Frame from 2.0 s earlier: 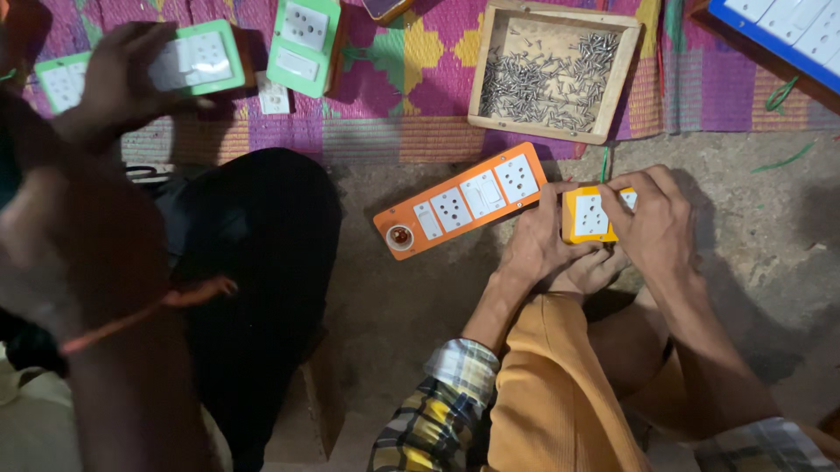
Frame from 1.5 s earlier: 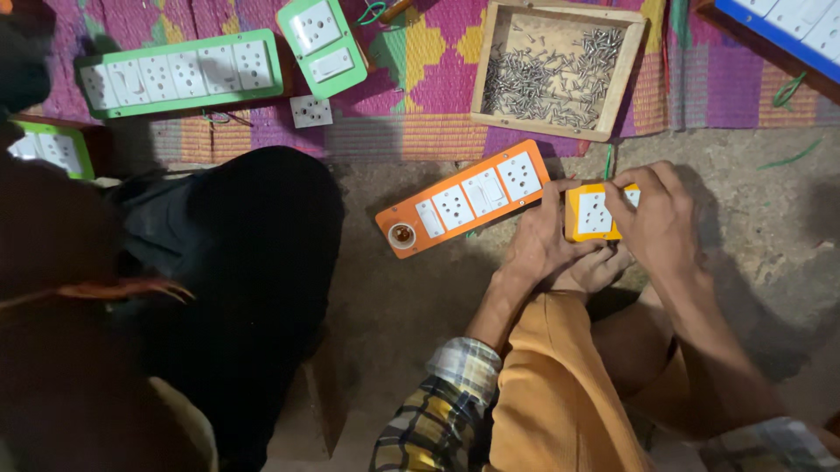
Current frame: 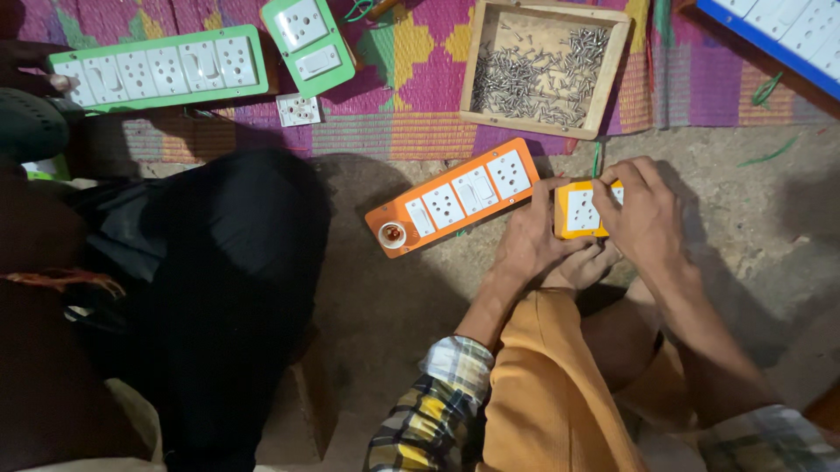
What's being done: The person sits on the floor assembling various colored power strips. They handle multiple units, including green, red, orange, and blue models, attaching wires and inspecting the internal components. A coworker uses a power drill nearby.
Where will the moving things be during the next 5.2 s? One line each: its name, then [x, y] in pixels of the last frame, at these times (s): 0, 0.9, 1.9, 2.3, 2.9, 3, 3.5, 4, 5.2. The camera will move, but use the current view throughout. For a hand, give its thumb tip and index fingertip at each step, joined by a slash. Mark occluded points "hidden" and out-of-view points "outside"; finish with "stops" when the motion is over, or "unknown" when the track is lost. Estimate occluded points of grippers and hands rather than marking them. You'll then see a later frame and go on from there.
left hand: [590, 239]/[559, 180] [590, 239]/[562, 179] [591, 243]/[563, 181] [591, 246]/[568, 182] [522, 253]/[551, 257] [524, 252]/[551, 255] [532, 249]/[557, 256] [559, 247]/[547, 215] [549, 248]/[537, 188]
right hand: [598, 184]/[608, 178] [596, 184]/[607, 179] [602, 184]/[610, 182] [628, 215]/[633, 199] [539, 287]/[542, 273] [541, 284]/[544, 271] [557, 280]/[560, 268] [594, 247]/[594, 237] [558, 248]/[574, 238]

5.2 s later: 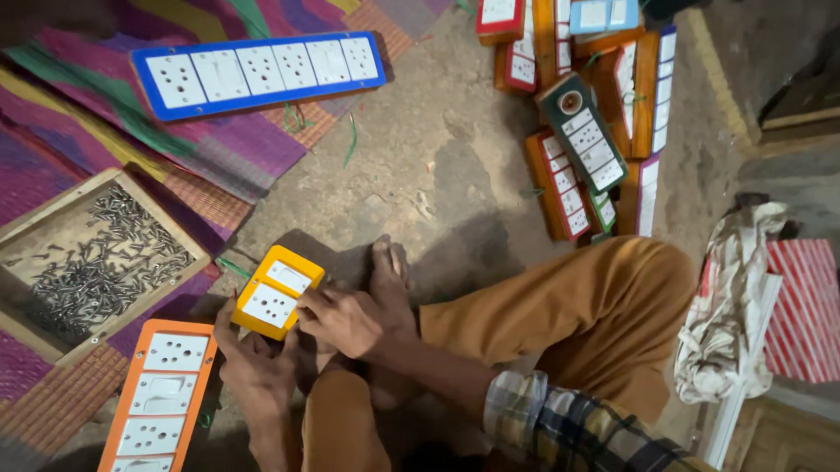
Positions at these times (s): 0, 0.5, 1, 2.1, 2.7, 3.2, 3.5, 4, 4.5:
small yellow switch box: [277, 292] [254, 321] [248, 357] [247, 335] [246, 327] [233, 342] [214, 401] [183, 459] [183, 459]
small blue switch box: hidden hidden [464, 329] hidden [454, 268] [363, 208] [300, 235] [256, 283] [256, 283]
handful of screws: hidden hidden hidden hidden hidden hidden hidden [265, 379] [292, 342]
left hand: [294, 328]/[230, 305] [338, 283]/[315, 255] [355, 271]/[340, 250] [334, 286]/[320, 275] [331, 287]/[322, 285] [258, 356]/[220, 333] [254, 389]/[208, 394] [210, 392]/[245, 349] [266, 325]/[290, 309]
right hand: [303, 319]/[305, 300] [750, 434]/[746, 427] [492, 376]/[506, 330] [347, 257]/[347, 237] [373, 276]/[369, 238] [379, 232]/[355, 184] [325, 250]/[282, 215] [282, 376]/[257, 365] [295, 336]/[282, 330]

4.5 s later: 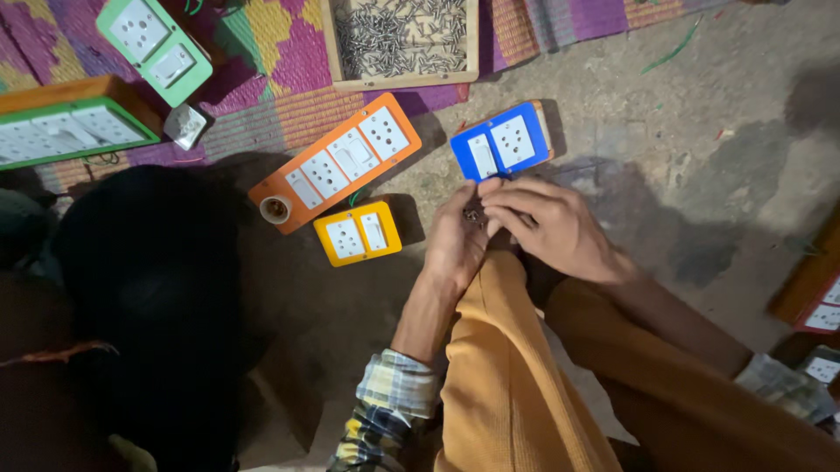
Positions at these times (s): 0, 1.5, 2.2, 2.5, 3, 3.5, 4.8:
left hand: [465, 184]/[492, 186] [511, 179]/[468, 126] [511, 179]/[467, 131] [511, 180]/[468, 130] [509, 181]/[465, 131] [510, 179]/[464, 129] [471, 203]/[491, 206]
right hand: [497, 211]/[492, 198] [544, 123]/[546, 118] [527, 126]/[525, 117] [510, 130]/[509, 120] [499, 131]/[501, 121] [491, 128]/[503, 122] [512, 216]/[509, 204]

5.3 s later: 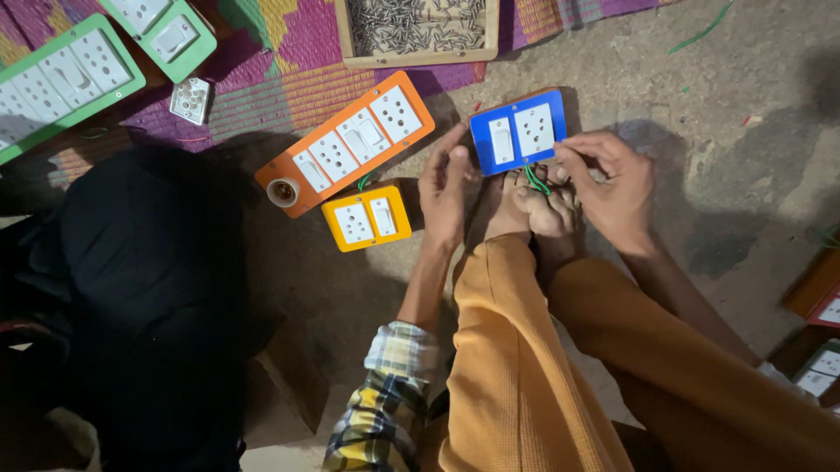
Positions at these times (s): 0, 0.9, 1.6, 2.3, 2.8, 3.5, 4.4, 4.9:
small blue switch box: [520, 132] [519, 134] [521, 135] [516, 136] [471, 159] [301, 192] [265, 109] [265, 109]
dark green switchboard with bulb holder: hidden hidden hidden outside outside [724, 147] [549, 129] [549, 129]
left hand: [470, 155]/[463, 130] [514, 176]/[480, 114] [517, 174]/[480, 113] [505, 176]/[472, 120] [467, 200]/[426, 152] [338, 218]/[274, 215] [481, 178]/[506, 173] [477, 195]/[497, 205]
right hand: [563, 155]/[566, 144] [532, 172]/[538, 159] [528, 182]/[533, 170] [526, 171]/[534, 165] [537, 185]/[553, 172] [642, 185]/[675, 111] [519, 215]/[508, 187] [552, 203]/[554, 190]

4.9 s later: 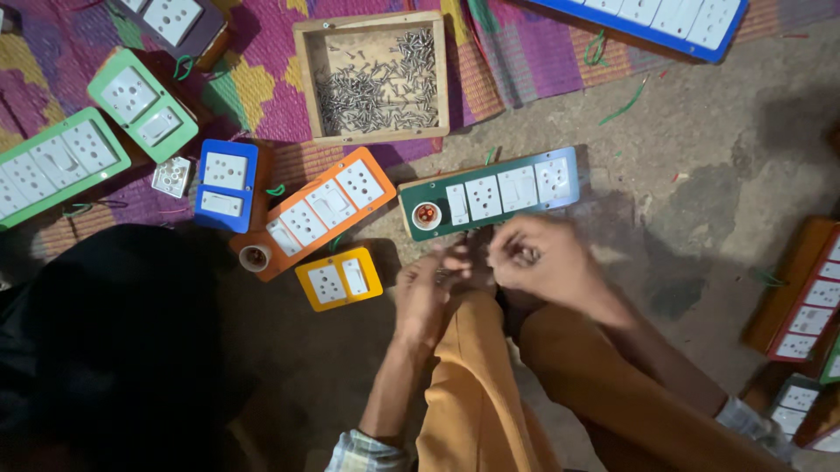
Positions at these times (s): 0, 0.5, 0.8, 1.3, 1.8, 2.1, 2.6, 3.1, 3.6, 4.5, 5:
dark green switchboard with bulb holder: [490, 194] [493, 196] [493, 197] [497, 198] [501, 200] [507, 211] [508, 210] [510, 211] [512, 206] [500, 200] [505, 198]
left hand: [434, 252]/[454, 261] [439, 249]/[398, 217] [435, 246]/[412, 224] [438, 246]/[405, 214] [449, 241]/[420, 191] [448, 242]/[428, 215] [445, 242]/[423, 211] [447, 241]/[427, 210] [449, 240]/[422, 206] [446, 240]/[424, 171] [437, 224]/[425, 153]
right hand: [500, 258]/[501, 246] [575, 148]/[575, 142] [572, 158]/[569, 154] [570, 168]/[571, 163] [588, 175]/[589, 167] [571, 197]/[575, 186] [470, 229]/[464, 217] [474, 219]/[470, 209] [465, 219]/[459, 206] [563, 158]/[563, 150] [582, 182]/[579, 180]

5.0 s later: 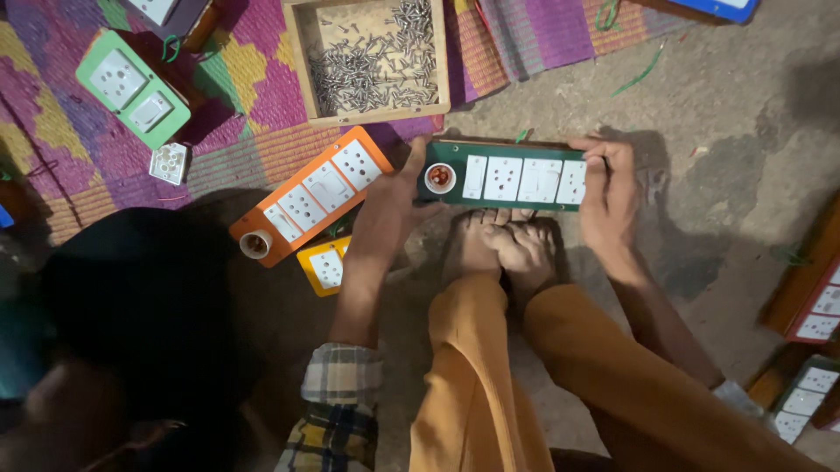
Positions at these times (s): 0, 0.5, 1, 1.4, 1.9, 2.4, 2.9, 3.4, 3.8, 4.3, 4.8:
dark green switchboard with bulb holder: [508, 177] [499, 173] [498, 174] [504, 175] [508, 176] [526, 211] [520, 213] [523, 212] [518, 208] [511, 189] [499, 173]
left hand: [439, 205]/[425, 131] [444, 212]/[420, 142] [451, 223]/[425, 154] [453, 218]/[436, 155] [454, 219]/[420, 164] [445, 237]/[440, 229] [441, 234]/[437, 212] [438, 239]/[444, 210] [436, 244]/[446, 208] [444, 226]/[423, 182] [434, 197]/[416, 181]
right hand: [592, 158]/[589, 156] [592, 143]/[589, 136] [570, 133]/[569, 128] [586, 134]/[584, 131] [600, 138]/[597, 134] [672, 172]/[662, 167] [668, 179]/[660, 173] [515, 237]/[514, 238] [615, 168]/[608, 169] [624, 150]/[617, 148] [597, 126]/[586, 121]

